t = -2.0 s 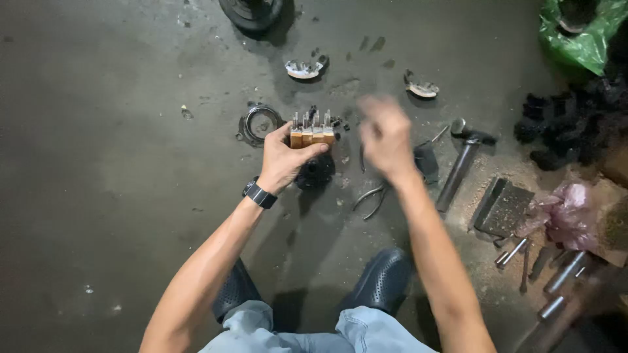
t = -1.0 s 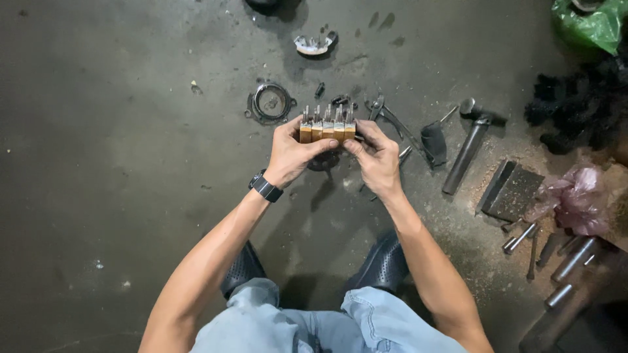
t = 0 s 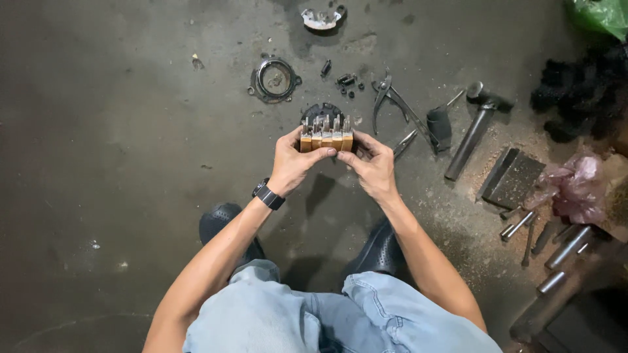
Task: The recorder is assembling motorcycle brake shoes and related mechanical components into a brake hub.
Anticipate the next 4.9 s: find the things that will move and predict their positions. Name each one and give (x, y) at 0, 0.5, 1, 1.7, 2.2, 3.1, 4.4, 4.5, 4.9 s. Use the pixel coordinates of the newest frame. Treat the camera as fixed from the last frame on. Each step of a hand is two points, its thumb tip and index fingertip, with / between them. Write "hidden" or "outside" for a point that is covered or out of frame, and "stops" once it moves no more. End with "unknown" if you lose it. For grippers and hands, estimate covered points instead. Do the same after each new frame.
curved brake shoe with orange lining: (306, 141) (309, 140) (312, 141) (315, 142) (318, 155) hidden (404, 144) (375, 162) (378, 158)
curved brake shoe with orange lining: (316, 140) (320, 139) (320, 143) (320, 151) (322, 165) (331, 173) (324, 164) (328, 159) (347, 161)
curved brake shoe with orange lining: (327, 139) (331, 139) (309, 140) (324, 164) (330, 178) (334, 181) (330, 171) (333, 171) (325, 177)
curved brake shoe with orange lining: (338, 139) (341, 138) (388, 15) (383, 20) stops
curved brake shoe with orange lining: (347, 139) (352, 137) (368, 88) (395, 5) stops
left hand: (333, 150)/(325, 130) (326, 151)/(326, 133) (299, 126)/(324, 141) (316, 142)/(341, 150) (323, 154)/(343, 172) (339, 154)/(354, 182) (334, 143)/(346, 172) (320, 125)/(347, 181) (315, 124)/(362, 192)
right hand: (341, 155)/(347, 132) (346, 152)/(351, 131) (401, 29)/outside (379, 133)/(373, 122) (341, 192)/(345, 155) (370, 170)/(367, 160) (368, 156)/(379, 135) (343, 174)/(354, 144) (354, 177)/(351, 154)

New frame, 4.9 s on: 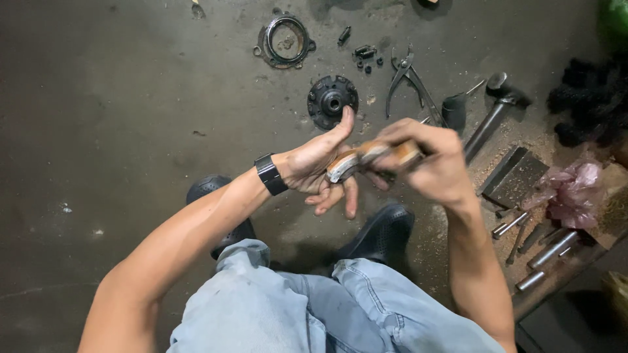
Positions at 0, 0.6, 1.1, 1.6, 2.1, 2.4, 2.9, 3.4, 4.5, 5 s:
curved brake shoe with orange lining: (407, 154) (411, 139) (412, 116) (392, 123) (384, 119) (398, 110) (379, 112) (374, 113) (373, 118) (421, 121)
curved brake shoe with orange lining: (372, 152) (380, 143) (389, 115) (369, 114) (354, 107) (346, 116) (347, 128) (351, 128) (347, 131) (299, 106)
curved brake shoe with orange lining: (342, 166) (345, 161) (315, 120) (325, 119) (325, 118) (316, 122) (323, 138) (328, 142) (324, 144) (275, 105)
left hand: (341, 106)/(379, 186) (355, 115)/(354, 171) (320, 127)/(320, 107) (341, 128)/(345, 100) (338, 114)/(345, 93) (337, 113)/(346, 102) (303, 113)/(328, 119) (300, 117)/(336, 119) (295, 114)/(330, 126) (298, 96)/(295, 75)
right hand: (377, 170)/(378, 145) (374, 163)/(381, 140) (391, 138)/(405, 110) (374, 138)/(386, 111) (363, 131)/(377, 103) (377, 121)/(393, 92) (382, 136)/(388, 100) (381, 130)/(382, 102) (388, 125)/(379, 107) (402, 121)/(407, 110)

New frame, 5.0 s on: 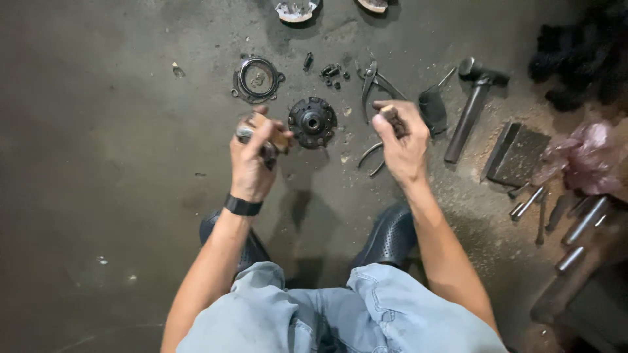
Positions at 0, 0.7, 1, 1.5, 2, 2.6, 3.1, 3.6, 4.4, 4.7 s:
black round hub plate: (312, 123) (312, 123) (312, 123) (312, 123) (304, 120) (300, 116) (301, 107) (293, 115) (292, 127) (307, 123)
curved brake shoe with orange lining: (391, 119) (345, 151) (350, 153) (336, 156) (327, 128) (325, 142) (313, 150) (245, 128) stops
curved brake shoe with orange lining: (272, 132) (254, 154) (242, 156) (251, 163) hidden hidden (249, 135) (278, 127) (270, 162) (264, 172)
curved brake shoe with orange lining: (250, 137) (270, 146) (268, 147) (275, 151) hidden hidden (261, 115) hidden hidden (296, 103)
left hand: (265, 125)/(264, 107) (296, 147)/(286, 139) (294, 146)/(286, 133) (298, 153)/(294, 143) (315, 154)/(309, 141) (285, 135)/(279, 133) (281, 113)/(276, 101) (288, 132)/(273, 116) (280, 116)/(278, 106) (300, 102)/(293, 92)
right hand: (374, 123)/(379, 112) (357, 132)/(355, 137) (360, 130)/(354, 138) (359, 147)/(354, 144) (330, 125)/(329, 101) (329, 147)/(326, 121) (323, 118)/(331, 108) (320, 107)/(323, 82) (320, 144)/(313, 124) (314, 155)/(311, 133)

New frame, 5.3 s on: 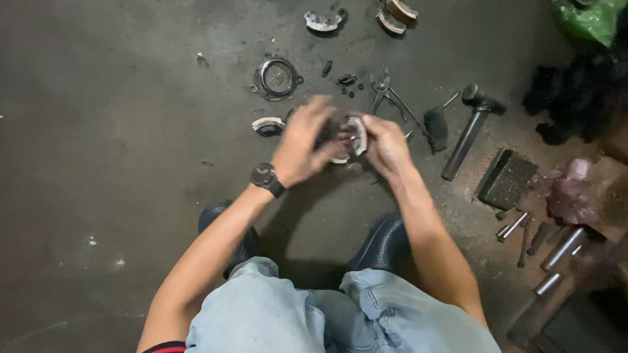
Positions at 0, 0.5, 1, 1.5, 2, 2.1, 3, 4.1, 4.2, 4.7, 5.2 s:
black round hub plate: (312, 127) (302, 129) (301, 138) (303, 139) (309, 134) (309, 133) (310, 137) (308, 134) (310, 135) (320, 146) (308, 136)
curved brake shoe with orange lining: (268, 125) (279, 127) (276, 120) (283, 124) (280, 119) (280, 119) (282, 126) (275, 129) (276, 128) (277, 135) (299, 115)
curved brake shoe with orange lining: (357, 135) (337, 144) (319, 152) (326, 158) (338, 149) (339, 149) (336, 145) stops
left hand: (338, 148)/(330, 109) (273, 135)/(269, 113) (278, 130)/(266, 117) (281, 127)/(279, 124) (295, 145)/(290, 131) (297, 160)/(289, 151) (293, 149)/(284, 139) (301, 145)/(305, 133) (303, 146)/(306, 133) (315, 141)/(327, 118) (312, 145)/(290, 120)
right hand: (366, 115)/(350, 117) (323, 130)/(314, 105) (324, 155)/(324, 133) (328, 160)/(325, 137) (337, 152)/(329, 130) (337, 150)/(329, 130) (350, 109)/(352, 94) (332, 121)/(335, 93) (339, 143)/(346, 101) (374, 104)/(380, 93) (358, 99)/(360, 88)

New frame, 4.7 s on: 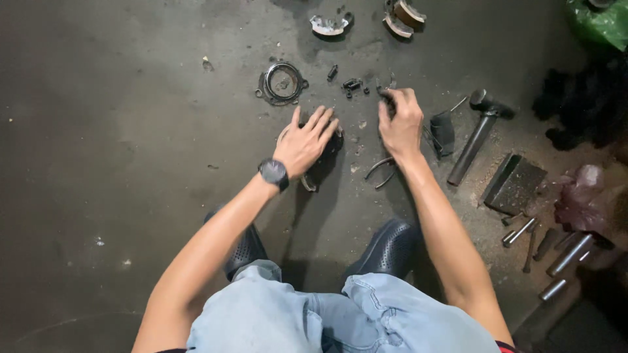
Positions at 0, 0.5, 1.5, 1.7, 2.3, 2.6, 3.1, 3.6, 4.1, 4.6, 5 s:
black round hub plate: (327, 145) (315, 136) (314, 134) (315, 135) (319, 149) (322, 141) (320, 126) (321, 126) (324, 123) (324, 136) (320, 129)
curved brake shoe with orange lining: (284, 134) (306, 115) (308, 113) hidden hidden hidden (320, 151) (323, 149) (325, 151) (322, 161) (319, 157)
curved brake shoe with orange lining: (308, 182) (308, 182) (308, 182) (308, 182) (308, 182) (308, 182) (320, 159) (332, 135) (338, 122) (332, 136) (327, 147)
curved brake shoe with orange lining: (341, 144) (341, 144) (335, 159) (332, 136) (329, 133) (327, 120) (310, 104) (311, 103) (309, 101) (308, 105) (308, 107)
left hand: (321, 141)/(334, 117) (318, 145)/(297, 119) (315, 142)/(300, 105) (317, 143)/(303, 105) (289, 150)/(321, 126) (300, 170)/(320, 115) (323, 159)/(304, 104) (324, 158)/(305, 104) (328, 160)/(305, 102) (326, 169)/(311, 110) (320, 161)/(306, 105)
right hand: (381, 103)/(387, 92) (365, 98)/(367, 88) (332, 159)/(343, 113) (364, 140)/(370, 114) (345, 103)/(354, 93) (352, 101)/(357, 97) (334, 119)/(341, 111) (337, 121)/(342, 113) (353, 116)/(355, 94) (336, 119)/(350, 103) (343, 120)/(348, 108)

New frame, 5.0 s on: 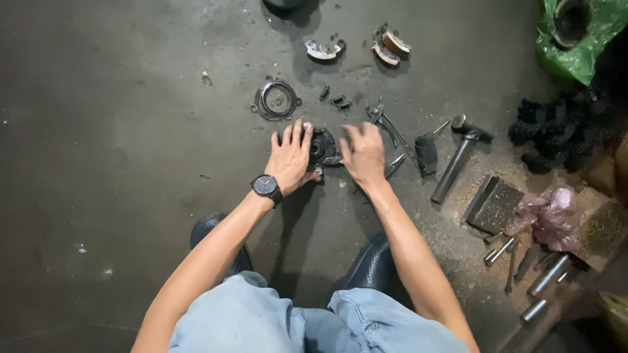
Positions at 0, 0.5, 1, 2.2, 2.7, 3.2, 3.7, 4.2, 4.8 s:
black round hub plate: (319, 147) (318, 147) (320, 147) (339, 159) (345, 184) (332, 161) (334, 179) (337, 159) (328, 170)
curved brake shoe with orange lining: (333, 161) (328, 160) (334, 141) hidden hidden hidden hidden hidden hidden
left hand: (318, 178)/(307, 124) (318, 179)/(308, 125) (320, 179)/(309, 125) (349, 196)/(343, 119) (335, 211)/(368, 156) (339, 205)/(333, 118) (336, 215)/(349, 147) (343, 197)/(345, 115) (338, 207)/(337, 137)
right hand: (341, 140)/(346, 128) (331, 148)/(330, 133) (346, 149)/(344, 123) (349, 183)/(353, 131) (369, 155)/(343, 149) (337, 198)/(348, 126) (372, 158)/(347, 129) (343, 186)/(355, 121) (331, 195)/(341, 136)

